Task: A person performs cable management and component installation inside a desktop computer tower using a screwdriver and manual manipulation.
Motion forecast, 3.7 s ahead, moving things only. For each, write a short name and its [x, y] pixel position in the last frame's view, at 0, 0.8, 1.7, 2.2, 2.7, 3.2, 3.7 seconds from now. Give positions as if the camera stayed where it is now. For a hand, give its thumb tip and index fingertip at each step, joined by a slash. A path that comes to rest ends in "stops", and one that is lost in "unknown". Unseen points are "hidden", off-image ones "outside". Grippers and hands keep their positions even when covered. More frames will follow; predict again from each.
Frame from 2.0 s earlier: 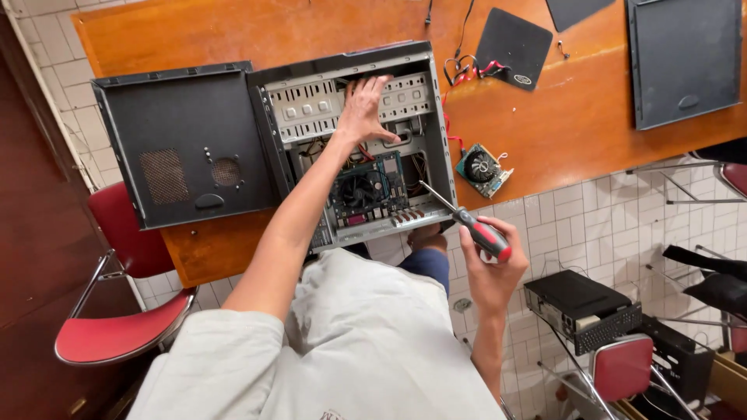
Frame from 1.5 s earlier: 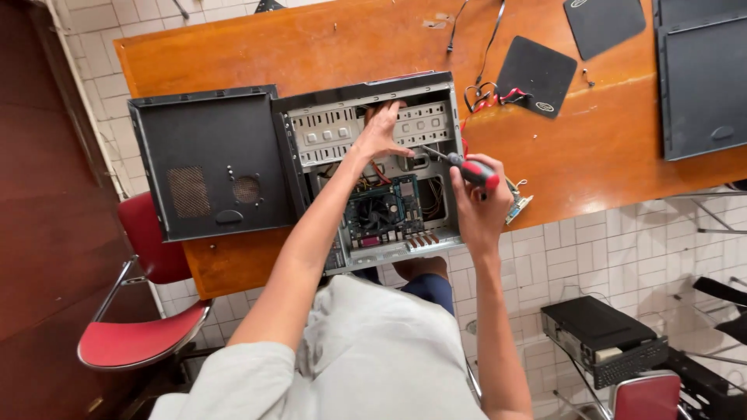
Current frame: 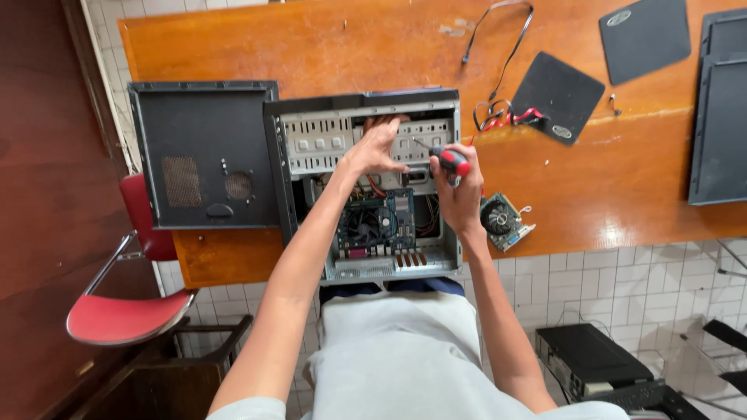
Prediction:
red and black screwdriver: [442, 155] [442, 156] [432, 148] [433, 144] [427, 126] [426, 131] [423, 112]
left hand: [408, 177]/[406, 125] [413, 182]/[404, 119] [418, 185]/[406, 119] [414, 185]/[413, 126] [418, 185]/[408, 121] [417, 187]/[408, 118] [422, 164]/[404, 114]
right hand: [431, 155]/[445, 144] [433, 158]/[445, 146] [424, 152]/[434, 140] [423, 145]/[434, 133] [419, 121]/[419, 115] [422, 114]/[435, 110] [414, 106]/[443, 85]

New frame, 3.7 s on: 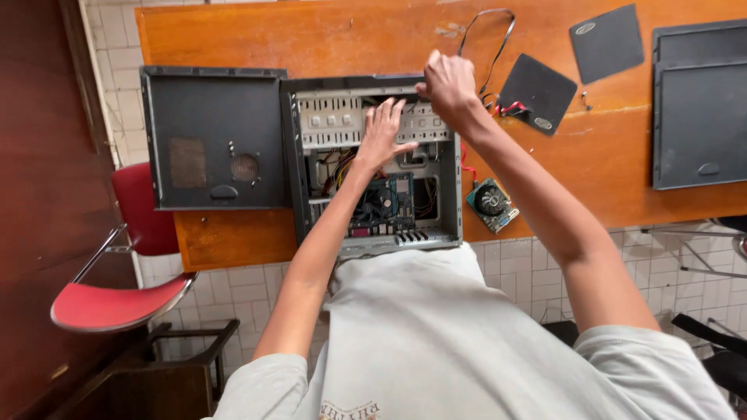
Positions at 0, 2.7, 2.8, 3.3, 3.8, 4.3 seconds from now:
right hand: [414, 88]/[440, 69] [414, 100]/[414, 70] [411, 103]/[414, 72] [399, 75]/[428, 55] [421, 95]/[431, 72] [416, 72]/[436, 42]

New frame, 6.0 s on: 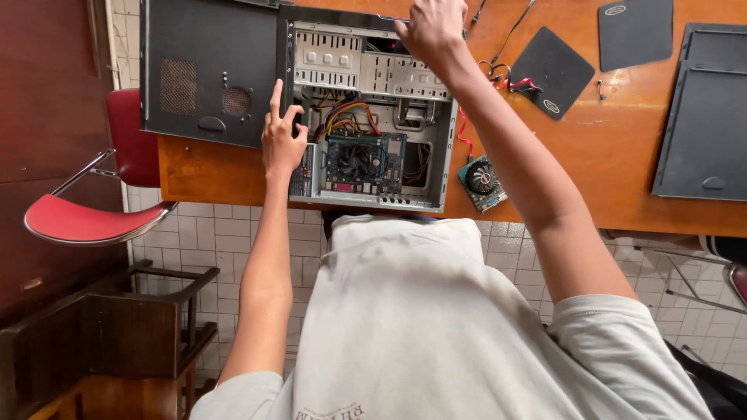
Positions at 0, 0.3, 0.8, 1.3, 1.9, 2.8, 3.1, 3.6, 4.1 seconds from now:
red and black screwdriver: hidden hidden hidden [403, 30] [415, 32] [415, 11] [407, 22] [415, 29] [418, 38]
right hand: [405, 17]/[423, 24] [413, 22]/[436, 13] [397, 15]/outside [388, 24]/[396, 14] [405, 25]/outside [404, 8]/[419, 6] [398, 20]/[422, 17] [409, 27]/[411, 30] [423, 19]/[411, 36]

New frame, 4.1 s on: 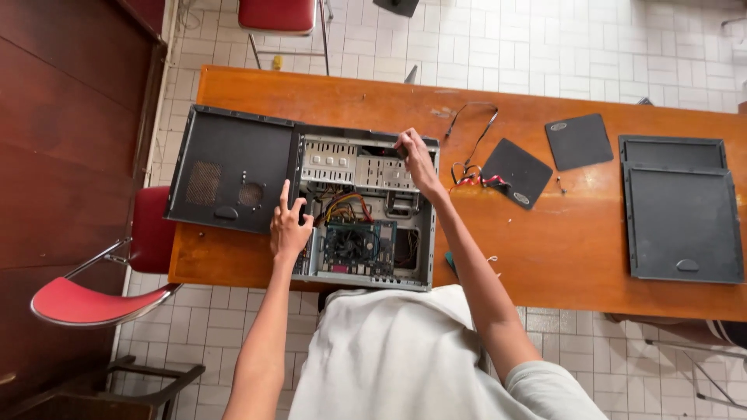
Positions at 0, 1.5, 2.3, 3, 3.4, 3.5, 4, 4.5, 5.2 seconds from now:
left hand: [304, 218]/[305, 206] [304, 215]/[305, 203] [310, 220]/[303, 209] [313, 218]/[303, 209] [312, 220]/[302, 210] [313, 220]/[301, 210] [361, 218]/[359, 201] [398, 207]/[388, 203] [396, 205]/[390, 204]
right hand: [406, 137]/[397, 148] [397, 126]/[399, 125] [395, 138]/[397, 133] [403, 133]/[409, 138] [406, 147]/[414, 140] [407, 151]/[419, 143] [407, 140]/[404, 138] stops

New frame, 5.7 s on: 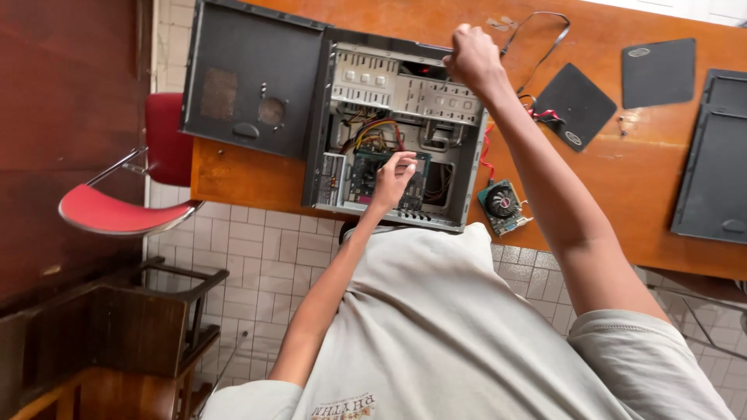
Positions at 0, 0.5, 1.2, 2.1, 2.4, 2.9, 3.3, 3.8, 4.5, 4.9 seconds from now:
red and black screwdriver: [448, 65] [472, 100] [465, 304] [379, 191] [385, 208] [388, 244] [410, 247] [460, 257] [466, 249] [463, 238]
small metal screw: hidden hidden [283, 127] [299, 107] [322, 130] [343, 172] [366, 184] [434, 197] [438, 192] [431, 174]
left hand: [413, 164]/[415, 154] [287, 180]/[287, 177] [293, 133]/[286, 122] [293, 111]/[265, 125] [305, 130]/[278, 134] [336, 168]/[311, 166] [362, 179]/[332, 172] [432, 192]/[401, 188] [431, 191]/[408, 185] [427, 186]/[413, 174]
right hand: [457, 53]/[462, 53] [466, 92]/[482, 91] [474, 303]/[457, 316] [395, 219]/[385, 200] [400, 240]/[393, 214] [399, 274]/[399, 246] [419, 276]/[423, 246] [461, 282]/[471, 255] [481, 263]/[461, 270] [478, 250]/[461, 261]

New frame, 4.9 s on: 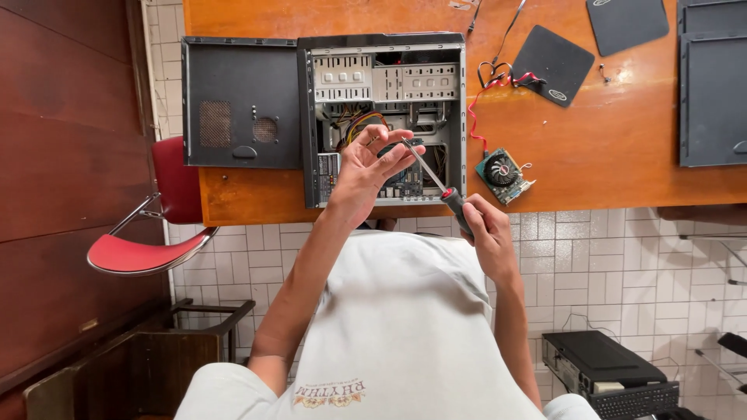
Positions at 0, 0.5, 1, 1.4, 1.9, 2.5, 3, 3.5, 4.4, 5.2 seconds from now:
red and black screwdriver: [451, 196] [462, 144] [448, 92] [440, 86] [433, 82] [433, 82] [430, 83] [420, 83] [423, 71] [410, 67]
small metal screw: [405, 140] [422, 95] hidden hidden hidden hidden hidden hidden hidden hidden
left hand: [400, 147]/[385, 140] [421, 132]/[415, 127] [428, 131]/[410, 121] [414, 150]/[403, 137] [363, 185]/[366, 183] [371, 187]/[367, 189] stops
right hand: [466, 204]/[454, 219] [469, 150]/[469, 164] [442, 95]/[461, 91] [442, 89]/[452, 85] [435, 87]/[446, 85] [436, 86]/[447, 87] [428, 87]/[441, 81] [415, 70]/[434, 75] [434, 51]/[418, 51] [404, 48]/[396, 44]

